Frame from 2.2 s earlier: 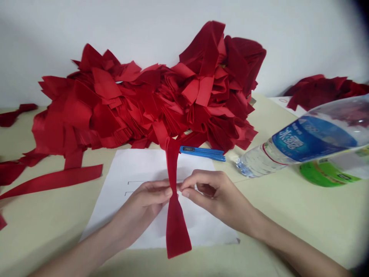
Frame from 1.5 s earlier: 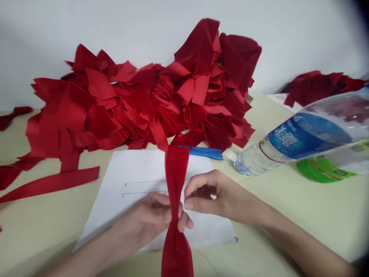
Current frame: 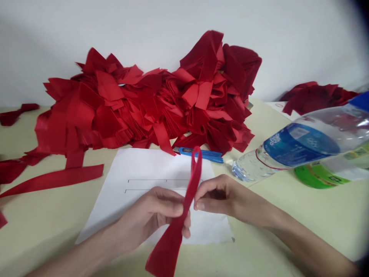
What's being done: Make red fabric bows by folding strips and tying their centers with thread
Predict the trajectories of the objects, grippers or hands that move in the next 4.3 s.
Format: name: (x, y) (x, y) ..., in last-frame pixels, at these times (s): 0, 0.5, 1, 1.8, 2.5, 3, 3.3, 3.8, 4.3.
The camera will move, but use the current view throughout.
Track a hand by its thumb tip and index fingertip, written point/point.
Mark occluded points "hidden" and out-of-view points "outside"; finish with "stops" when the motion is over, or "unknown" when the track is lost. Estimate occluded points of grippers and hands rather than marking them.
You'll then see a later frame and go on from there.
red fabric bow: (184, 211) (182, 204) (195, 238) (189, 215) (190, 211) (181, 194) (191, 241) (178, 195) (182, 201)
clear water bottle with blue label: (293, 146) (292, 149) (291, 154) (290, 156) (287, 160) (280, 165) (282, 163) (281, 163) (278, 164)
left hand: (185, 212)/(191, 222) (184, 204)/(187, 213) (187, 237)/(187, 255) (192, 224)/(192, 236) (184, 213)/(182, 230) (178, 199)/(177, 213) (180, 230)/(173, 249) (179, 189)/(183, 198) (185, 195)/(191, 200)
right hand: (195, 207)/(194, 214) (193, 206)/(190, 216) (200, 220)/(196, 233) (200, 211)/(198, 225) (206, 209)/(207, 226) (205, 215)/(207, 235) (201, 214)/(200, 236) (197, 191)/(194, 200) (183, 192)/(180, 189)

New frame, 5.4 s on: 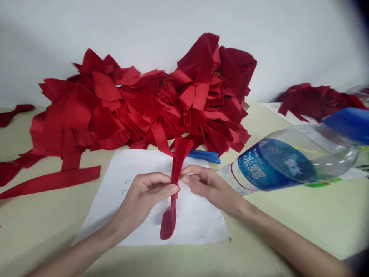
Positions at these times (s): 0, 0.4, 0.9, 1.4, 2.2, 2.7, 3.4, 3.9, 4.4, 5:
red fabric bow: (174, 188) (166, 187) (155, 179) (153, 179) (160, 179) (162, 175) (164, 177) (167, 182) (165, 177) (166, 177)
blue utility knife: (199, 155) (195, 154) (186, 168) (189, 163) (182, 166) (194, 153) (196, 151) stops
white paper template: (156, 197) (156, 197) (156, 197) (155, 201) (152, 206) stops
clear water bottle with blue label: (272, 164) (282, 149) (277, 145) stops
left hand: (178, 186)/(179, 191) (170, 179)/(172, 189) (160, 172)/(160, 181) (159, 171)/(157, 181) (162, 175)/(165, 182) (162, 167)/(167, 177) (165, 170)/(169, 181) (169, 175)/(174, 186) (170, 177)/(174, 185) (169, 175)/(167, 174)
right hand: (183, 176)/(181, 181) (200, 158)/(196, 153) (189, 171)/(184, 167) (176, 171)/(173, 170) (176, 159)/(169, 163) (181, 159)/(174, 151) (170, 170)/(172, 173) (170, 174)/(174, 183) (171, 173)/(171, 182) (170, 175)/(175, 188)

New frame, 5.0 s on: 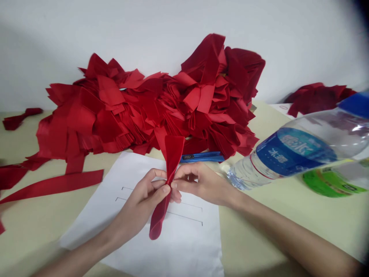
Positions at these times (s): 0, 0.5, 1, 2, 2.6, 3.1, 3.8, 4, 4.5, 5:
red fabric bow: (169, 185) (167, 184) (170, 182) (173, 179) (168, 166) (168, 165) (162, 176) (164, 191) (158, 204) (166, 202)
left hand: (172, 182)/(170, 182) (173, 186)/(172, 185) (172, 182)/(170, 178) (162, 188)/(163, 183) (137, 167)/(143, 158) (136, 163)/(140, 155) (133, 164)/(134, 163) (130, 177)/(134, 172) (123, 192)/(126, 185) (127, 204)/(120, 199)
right hand: (173, 183)/(178, 197) (172, 184)/(171, 190) (175, 178)/(176, 186) (195, 160)/(198, 162) (198, 159)/(199, 163) (197, 160)/(198, 164) (192, 179)/(194, 185) (193, 197)/(195, 196) (193, 213)/(192, 203) (200, 200)/(201, 192)

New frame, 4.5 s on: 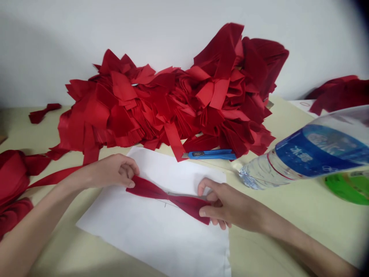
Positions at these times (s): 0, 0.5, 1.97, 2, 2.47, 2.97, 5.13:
red fabric bow: (169, 198) (177, 197) (176, 196) (176, 196) (176, 197) (176, 197) hidden
white paper template: (164, 209) (172, 210) (172, 206) stops
left hand: (136, 185)/(138, 179) (139, 196)/(133, 191) (137, 195)/(133, 190) (137, 195)/(133, 190) (138, 195)/(133, 190) (131, 159)/(125, 169) unknown
right hand: (203, 210)/(202, 199) (210, 197)/(212, 190) (215, 196)/(213, 189) (215, 196)/(214, 189) (214, 194)/(212, 188) (228, 158)/(216, 161) (143, 184)/(137, 180)

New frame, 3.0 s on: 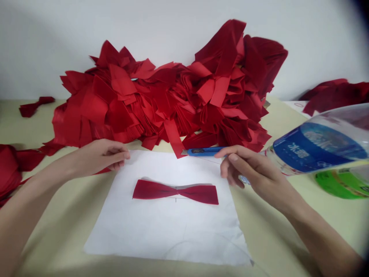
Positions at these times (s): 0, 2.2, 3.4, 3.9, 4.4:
long red fabric strip: hidden hidden (175, 175) (187, 172) (200, 161)
right hand: (229, 154)/(217, 157) (145, 180)/(138, 176) (238, 169)/(249, 182) (252, 158)/(256, 168) (265, 151)/(268, 156)

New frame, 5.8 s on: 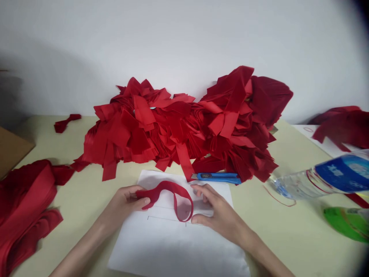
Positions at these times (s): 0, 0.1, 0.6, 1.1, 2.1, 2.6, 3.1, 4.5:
long red fabric strip: (186, 199) (185, 199) (174, 191) (179, 194) (183, 194) (185, 198) (188, 191) (180, 220)
white paper template: (182, 224) (182, 224) (182, 224) (182, 224) (182, 224) (182, 224) (191, 220) (190, 224)
left hand: (153, 197)/(153, 197) (153, 198)/(152, 197) (146, 185)/(143, 193) (151, 191)/(146, 194) (151, 193)/(152, 189) (151, 194)/(152, 191) (157, 195)/(157, 191) (174, 214)/(167, 217)
right hand: (192, 220)/(191, 187) (187, 225)/(189, 183) (204, 196)/(207, 199) (212, 189)/(208, 182) (216, 186)/(214, 183) (219, 191)/(219, 197) (219, 179)/(221, 186) (187, 206)/(184, 216)

